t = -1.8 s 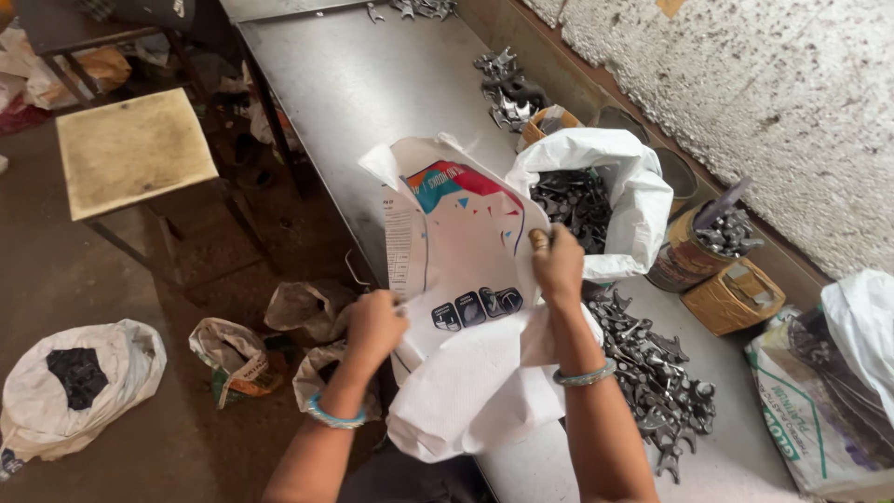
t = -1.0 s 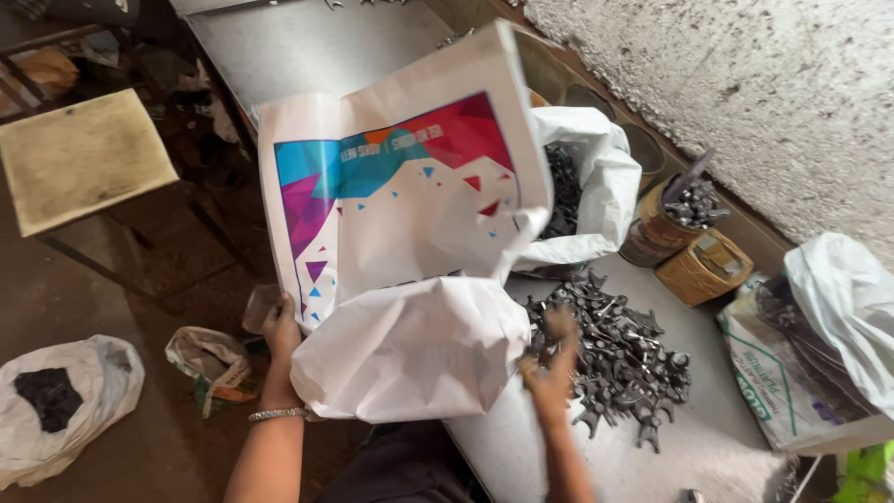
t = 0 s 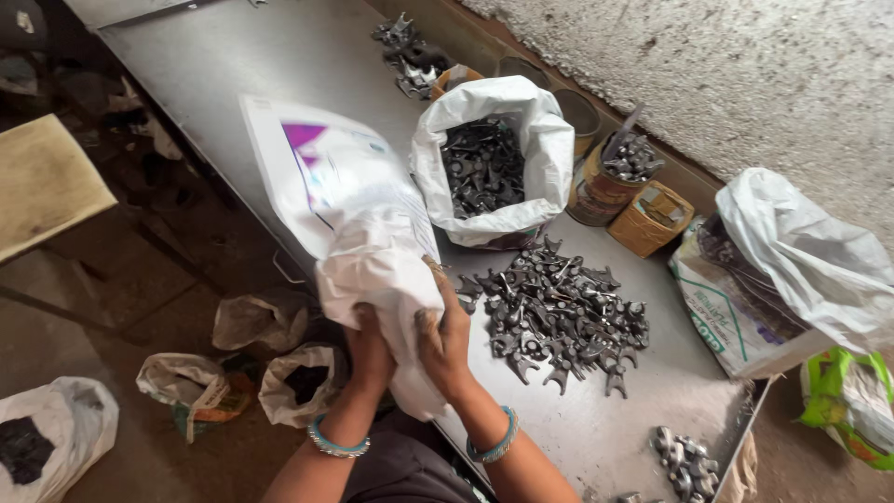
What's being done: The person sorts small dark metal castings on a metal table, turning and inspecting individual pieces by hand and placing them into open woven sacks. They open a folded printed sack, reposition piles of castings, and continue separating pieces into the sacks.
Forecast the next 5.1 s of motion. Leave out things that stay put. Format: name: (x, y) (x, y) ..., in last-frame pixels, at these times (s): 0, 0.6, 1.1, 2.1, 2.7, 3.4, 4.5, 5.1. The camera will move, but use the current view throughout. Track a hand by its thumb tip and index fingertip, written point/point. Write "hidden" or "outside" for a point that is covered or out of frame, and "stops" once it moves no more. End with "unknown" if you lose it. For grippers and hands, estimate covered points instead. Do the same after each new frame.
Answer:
white woven sack with colourful print: (360, 238) (387, 281) (374, 201) (377, 221) (363, 232) (349, 209) (362, 212) (362, 217)
left hand: (367, 299)/(357, 276) (318, 299)/(329, 314) (330, 271)/(234, 239) (344, 286)/(308, 250) (289, 253)/(301, 237) (325, 371)/(321, 350) (310, 300)/(335, 295) (275, 315)/(257, 271)
right hand: (420, 307)/(441, 262) (491, 273)/(488, 298) (490, 235)/(443, 231) (420, 220)/(438, 205) (401, 252)/(408, 271) (495, 175)/(478, 183) (390, 297)/(392, 263) (392, 287)/(393, 258)

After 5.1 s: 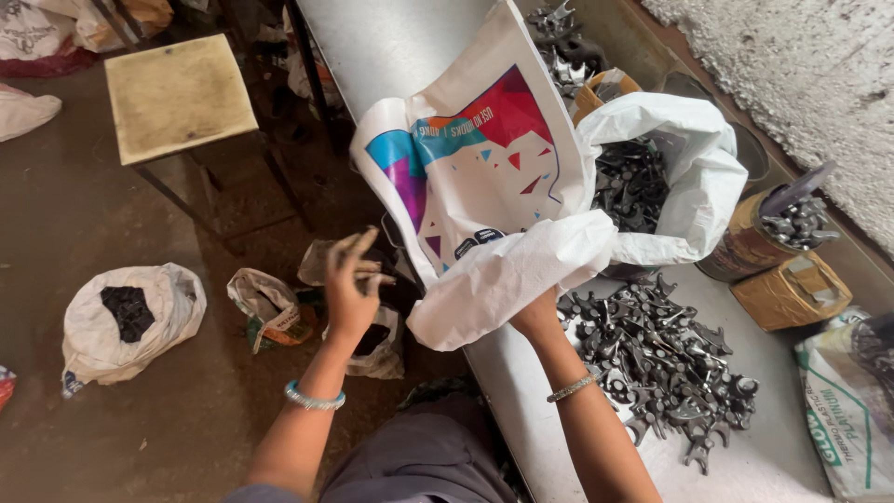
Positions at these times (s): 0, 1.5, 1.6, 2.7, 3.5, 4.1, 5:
white woven sack with colourful print: (482, 203) (440, 205) (447, 203) (465, 194) (460, 204) (468, 196) (465, 195)
left hand: (380, 275)/(379, 230) (395, 205)/(420, 149) (425, 222)/(444, 161) (488, 186)/(514, 144) (435, 302)/(453, 245) (454, 268)/(440, 218) (454, 263)/(456, 222)
right hand: (491, 280)/(500, 252) (513, 369)/(523, 348) (507, 372)/(516, 361) (456, 300)/(478, 239) (546, 159)/(524, 156) (565, 383)/(606, 320) (591, 355)/(607, 339)

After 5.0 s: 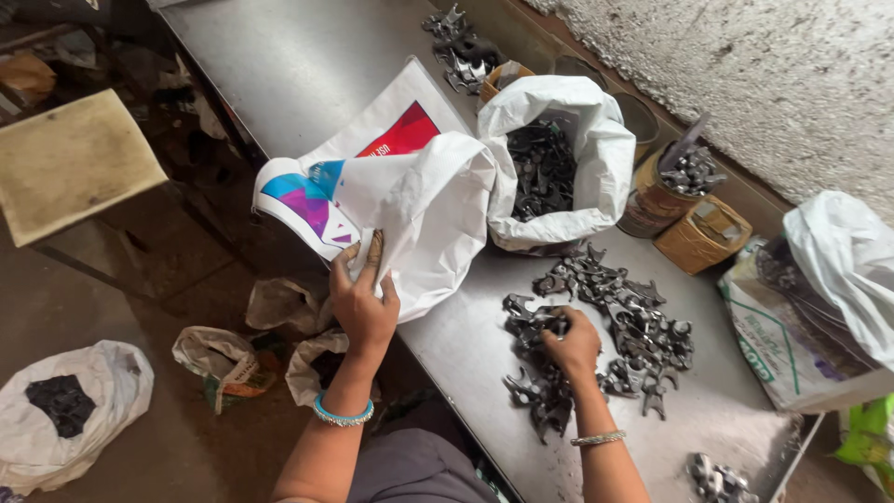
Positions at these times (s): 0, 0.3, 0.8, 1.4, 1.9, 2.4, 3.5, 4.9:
pile of dark forked metal castings: (594, 333) (603, 328) (612, 326) (593, 348) (583, 356) (559, 363) (557, 333) (536, 356)
left hand: (387, 275)/(379, 235) (388, 277)/(379, 246) (385, 281)/(368, 239) (361, 271)/(312, 236) (505, 407)/(527, 307) (510, 378)/(515, 286) (568, 348)/(572, 304) (461, 393)/(447, 310)
right hand: (545, 333)/(556, 315) (522, 282)/(526, 268) (472, 276)/(482, 258) (540, 293)/(568, 262) (647, 315)/(685, 307) (573, 418)/(601, 360) (552, 353)/(572, 313) (550, 313)/(568, 303)

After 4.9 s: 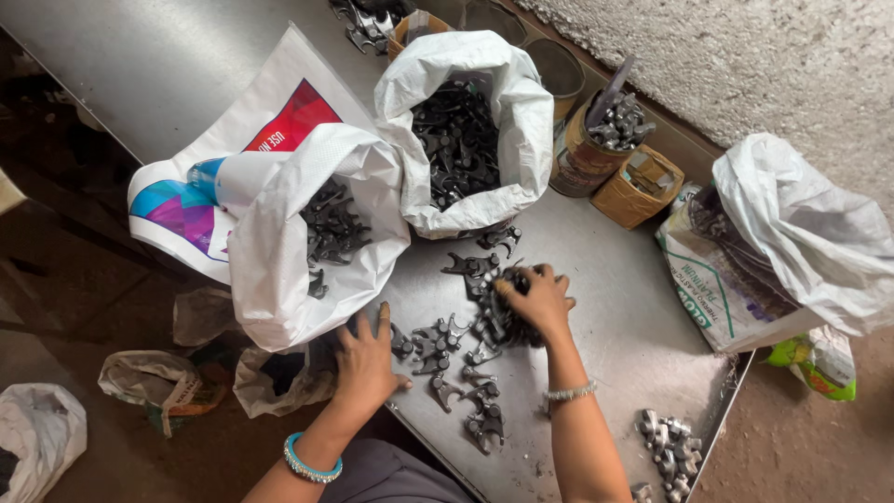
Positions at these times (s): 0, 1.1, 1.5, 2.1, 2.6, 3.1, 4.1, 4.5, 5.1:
pile of dark forked metal castings: (482, 335) (485, 357) (490, 350) (499, 333) (451, 283) (335, 233) stops
handful of dark forked metal castings: hidden hidden hidden (484, 413) (484, 413) (484, 413) (478, 407) (494, 348) (479, 313)
left hand: (409, 388)/(382, 303) (419, 387)/(448, 289) (428, 372)/(457, 281) (503, 348)/(501, 292) (458, 293)/(456, 255) (381, 250)/(342, 214) (423, 430)/(464, 327) (468, 369)/(486, 317) (469, 348)/(480, 291)
right hand: (492, 288)/(510, 273) (535, 443)/(557, 350) (513, 392)/(559, 315) (511, 347)/(524, 300) (477, 301)/(470, 261) (443, 284)/(449, 276) (474, 493)/(526, 389) (468, 388)/(516, 343) (472, 342)/(476, 300)

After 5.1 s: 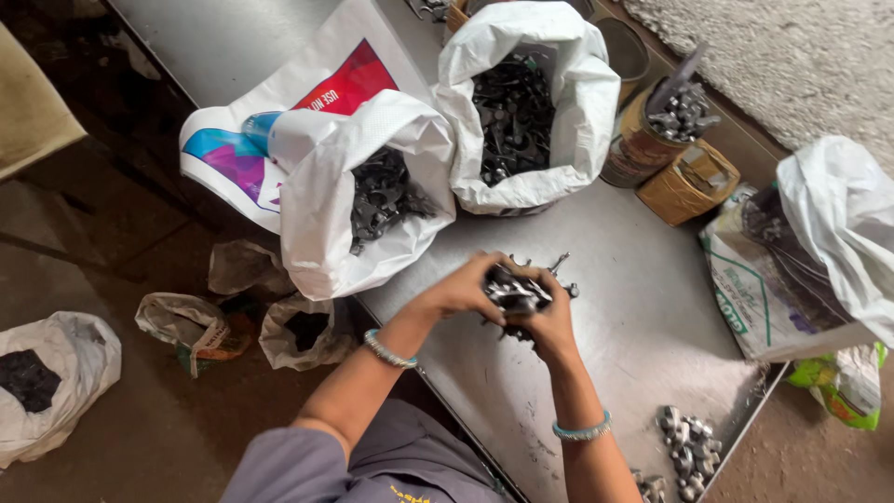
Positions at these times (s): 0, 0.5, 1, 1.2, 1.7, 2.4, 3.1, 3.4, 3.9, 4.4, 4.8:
white woven sack with colourful print: (332, 168) (332, 168) (332, 168) (332, 168) (332, 168) (350, 202) (691, 285) (663, 307) (658, 317) (657, 311) (585, 331)
pile of dark forked metal castings: (384, 196) (384, 196) (384, 196) (384, 196) (384, 196) (380, 235) (693, 345) (678, 332) (659, 355) (626, 353) (608, 352)
handful of dark forked metal castings: (514, 291) (399, 203) hidden hidden hidden hidden hidden hidden hidden hidden hidden
few dark forked metal castings: hidden (549, 280) (503, 272) (487, 287) hidden hidden hidden hidden hidden hidden hidden
left hand: (501, 323)/(516, 270) (402, 218)/(366, 161) (451, 235)/(436, 199) (391, 253)/(383, 233) (367, 255)/(276, 256) (307, 263)/(284, 242) (653, 164)/(677, 157) (615, 213)/(631, 199) (652, 375)/(580, 241) (675, 308)/(648, 276) (482, 268)/(508, 266)
right hand: (505, 318)/(513, 277) (434, 242)/(442, 219) (489, 279)/(507, 264) (480, 297)/(489, 284) (430, 203)/(444, 181) (431, 255)/(437, 272) (753, 415)/(720, 441) (658, 448)/(635, 458) (707, 369)/(713, 344) (683, 361)/(661, 333) (732, 375)/(705, 355)

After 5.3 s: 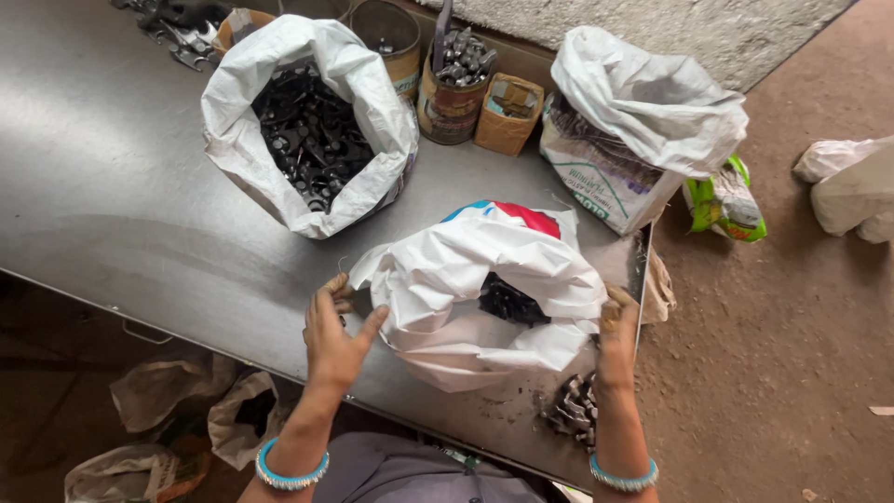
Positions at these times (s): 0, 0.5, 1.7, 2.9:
white woven sack with colourful print: (482, 293) (501, 282) (752, 488) (635, 466)
pile of dark forked metal castings: (511, 300) (520, 282) (715, 483) hidden
left hand: (386, 317)/(343, 285) (435, 265)/(436, 245) (701, 445)/(696, 403) (515, 435)/(520, 406)
right hand: (609, 305)/(607, 288) (612, 274)/(585, 267) outside (475, 361)/(484, 349)

